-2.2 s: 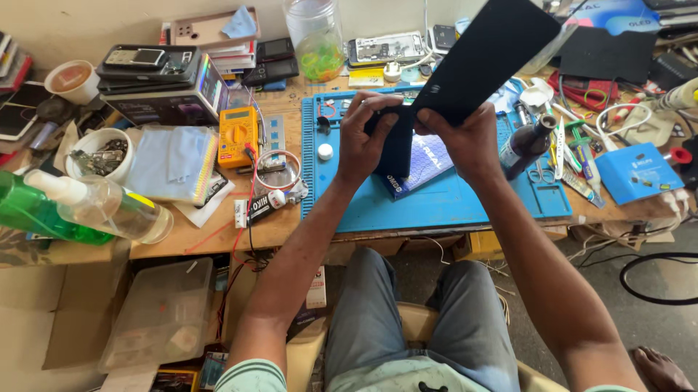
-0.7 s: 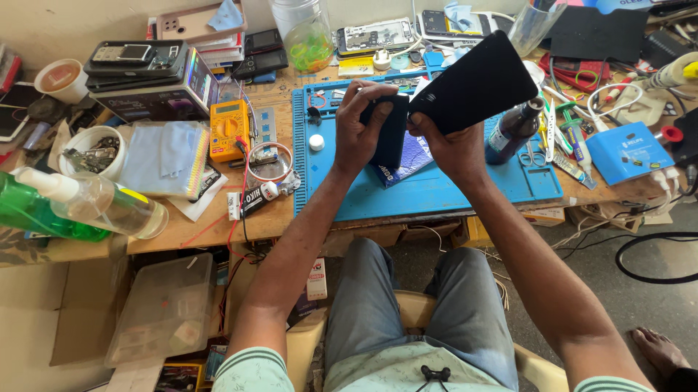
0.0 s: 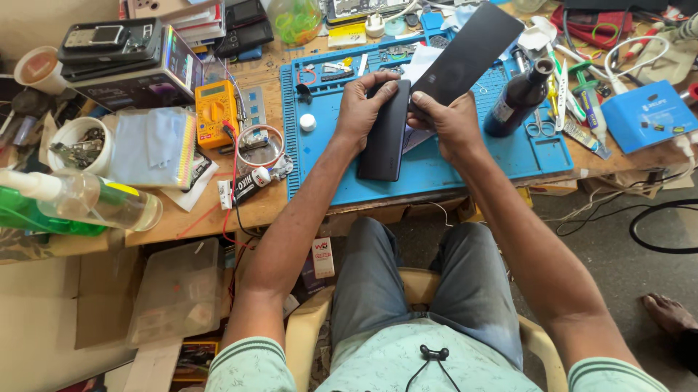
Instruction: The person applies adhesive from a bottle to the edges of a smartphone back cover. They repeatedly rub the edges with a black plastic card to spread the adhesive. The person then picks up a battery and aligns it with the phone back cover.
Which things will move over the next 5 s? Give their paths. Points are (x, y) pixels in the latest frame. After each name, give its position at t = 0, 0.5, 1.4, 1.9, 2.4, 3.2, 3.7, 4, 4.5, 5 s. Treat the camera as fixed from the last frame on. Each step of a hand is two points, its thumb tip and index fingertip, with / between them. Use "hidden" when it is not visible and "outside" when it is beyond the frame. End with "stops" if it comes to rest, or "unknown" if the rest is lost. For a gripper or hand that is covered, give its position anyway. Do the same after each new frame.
thin black plastic card: (467, 57) (468, 62) (462, 70) (463, 72) (462, 63) (456, 52) (454, 66) (464, 78) (452, 85) (440, 80)
right hand: (415, 94)/(415, 94) (416, 96)/(417, 93) (415, 107)/(417, 104) (416, 108)/(416, 108) (415, 102)/(414, 105) (414, 100)/(411, 97) (414, 110)/(413, 110) (414, 118)/(414, 114) (408, 121)/(406, 125) (409, 119)/(407, 120)

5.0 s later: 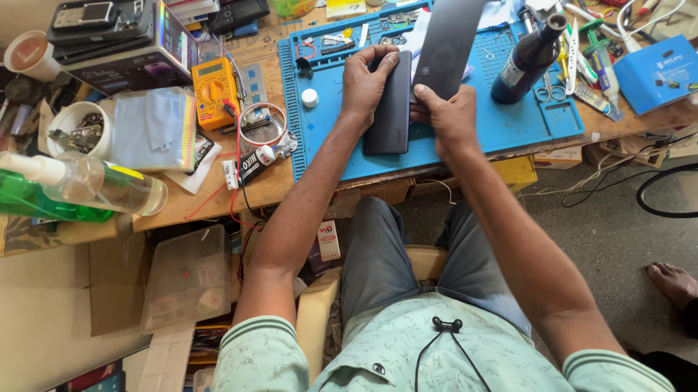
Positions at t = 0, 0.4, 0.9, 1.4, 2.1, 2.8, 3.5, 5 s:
thin black plastic card: (448, 41) (467, 51) (466, 52) (440, 84) (440, 84) (440, 84) (440, 84) (453, 62)
dark brown bottle: (528, 61) (528, 61) (528, 61) (528, 61) (458, 57) (452, 58) (449, 57) (521, 67)
left hand: (397, 54)/(399, 51) (392, 53)/(394, 50) (390, 54)/(392, 51) (383, 50)/(385, 48) stops
right hand: (416, 87)/(414, 89) (412, 94)/(410, 98) (410, 92)/(409, 98) (510, 86)/(553, 56) (465, 67)/(445, 47) (463, 56)/(436, 52) (461, 51)/(429, 47) (435, 86)/(429, 92)

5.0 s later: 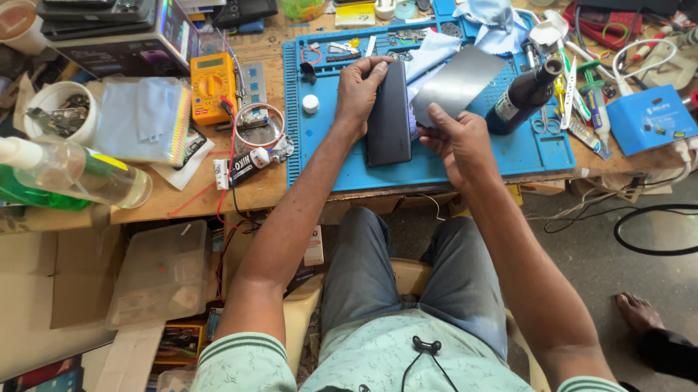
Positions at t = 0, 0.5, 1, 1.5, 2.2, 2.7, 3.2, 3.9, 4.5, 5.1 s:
thin black plastic card: (458, 86) (467, 67) (472, 56) (472, 62) (466, 102) (461, 97) (461, 92) (459, 85) (461, 77) (440, 67)
left hand: (386, 63)/(395, 62) (392, 67)/(396, 65) (395, 66)/(398, 65) (392, 67)/(395, 64) (385, 64)/(389, 61) (383, 65)/(388, 63) (382, 63)/(387, 60) (372, 60)/(377, 56) (391, 61)/(381, 58) (393, 60)/(382, 57)
right hand: (437, 107)/(430, 111) (416, 107)/(417, 115) (415, 88)/(415, 98) (411, 95)/(412, 102) (415, 143)/(419, 148) (407, 139)/(412, 149) (412, 134)/(413, 145) (414, 123)/(415, 141) (413, 124)/(418, 138) (416, 115)/(415, 121)

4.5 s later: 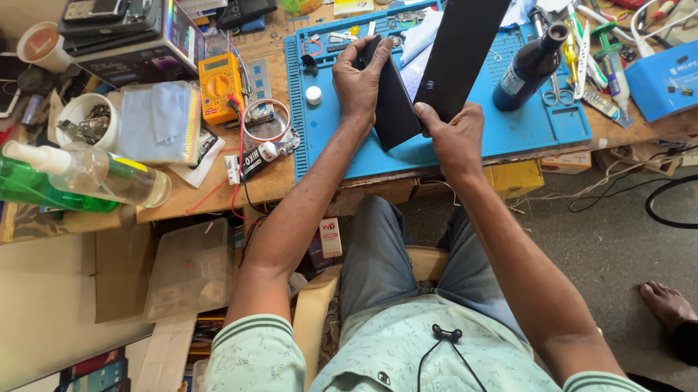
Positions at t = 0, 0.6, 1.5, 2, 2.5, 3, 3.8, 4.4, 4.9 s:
thin black plastic card: (461, 54) (439, 46) (465, 54) (483, 72) (483, 76) (455, 127) stops
dark brown bottle: (529, 69) (529, 69) (529, 69) (529, 69) (529, 69) (529, 69) (484, 97) (468, 95) (465, 91)
right hand: (415, 106)/(421, 120) (418, 98)/(417, 103) (420, 100)/(426, 104) (422, 112)/(425, 124) (422, 118)/(424, 126) (506, 98)/(562, 56) (489, 115)/(466, 87) (477, 102)/(451, 97) (472, 100)/(445, 92)

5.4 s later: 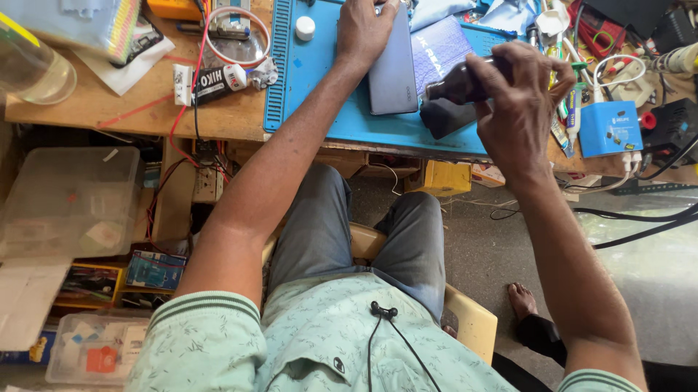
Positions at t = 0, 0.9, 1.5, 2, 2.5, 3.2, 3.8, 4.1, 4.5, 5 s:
dark grey smartphone: (392, 60) (386, 49) (385, 43) (380, 47) stops
thin black plastic card: (452, 111) (452, 111) (496, 36) (490, 25) (496, 53) (494, 63) (474, 22) (487, 24) (486, 51) (471, 76)
dark brown bottle: (480, 79) (525, 108) stops
right hand: (479, 97)/(474, 67) (491, 145)/(505, 139) (436, 73)/(434, 77) (417, 73)/(420, 75) (419, 80)/(419, 81) (422, 83)/(421, 85) (414, 73)/(419, 94) (415, 71)/(419, 76) (415, 84)/(416, 97) (403, 98)/(409, 112)

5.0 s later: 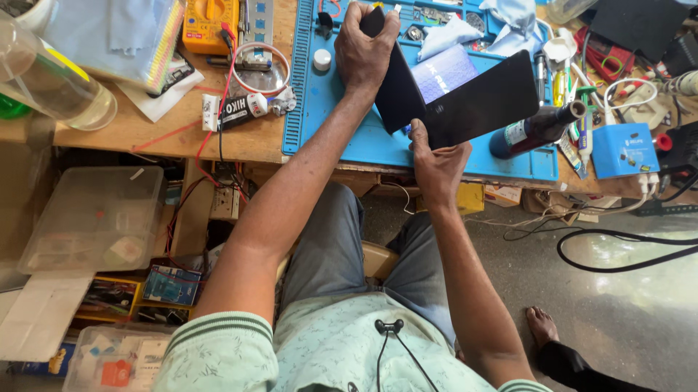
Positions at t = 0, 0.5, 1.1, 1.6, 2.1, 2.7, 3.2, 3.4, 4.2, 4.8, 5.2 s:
dark grey smartphone: (396, 76) (394, 75) (398, 75) (396, 77) (393, 79) (398, 79) (396, 86) (396, 86) (399, 96) (407, 103) (404, 102)
thin black plastic card: (480, 101) (451, 94) (482, 92) (451, 90) (483, 97) (485, 74) (445, 97) (447, 96) (495, 85) (508, 75) (503, 70)
right hand: (414, 123)/(421, 135) (402, 131)/(412, 157) (417, 119)/(418, 155) (397, 132)/(402, 149) (419, 122)/(428, 138) (439, 100)/(465, 101) (437, 106)/(429, 109) (438, 103)/(429, 113) (440, 113)/(448, 115) (445, 121)/(448, 125) (440, 114)/(441, 128)

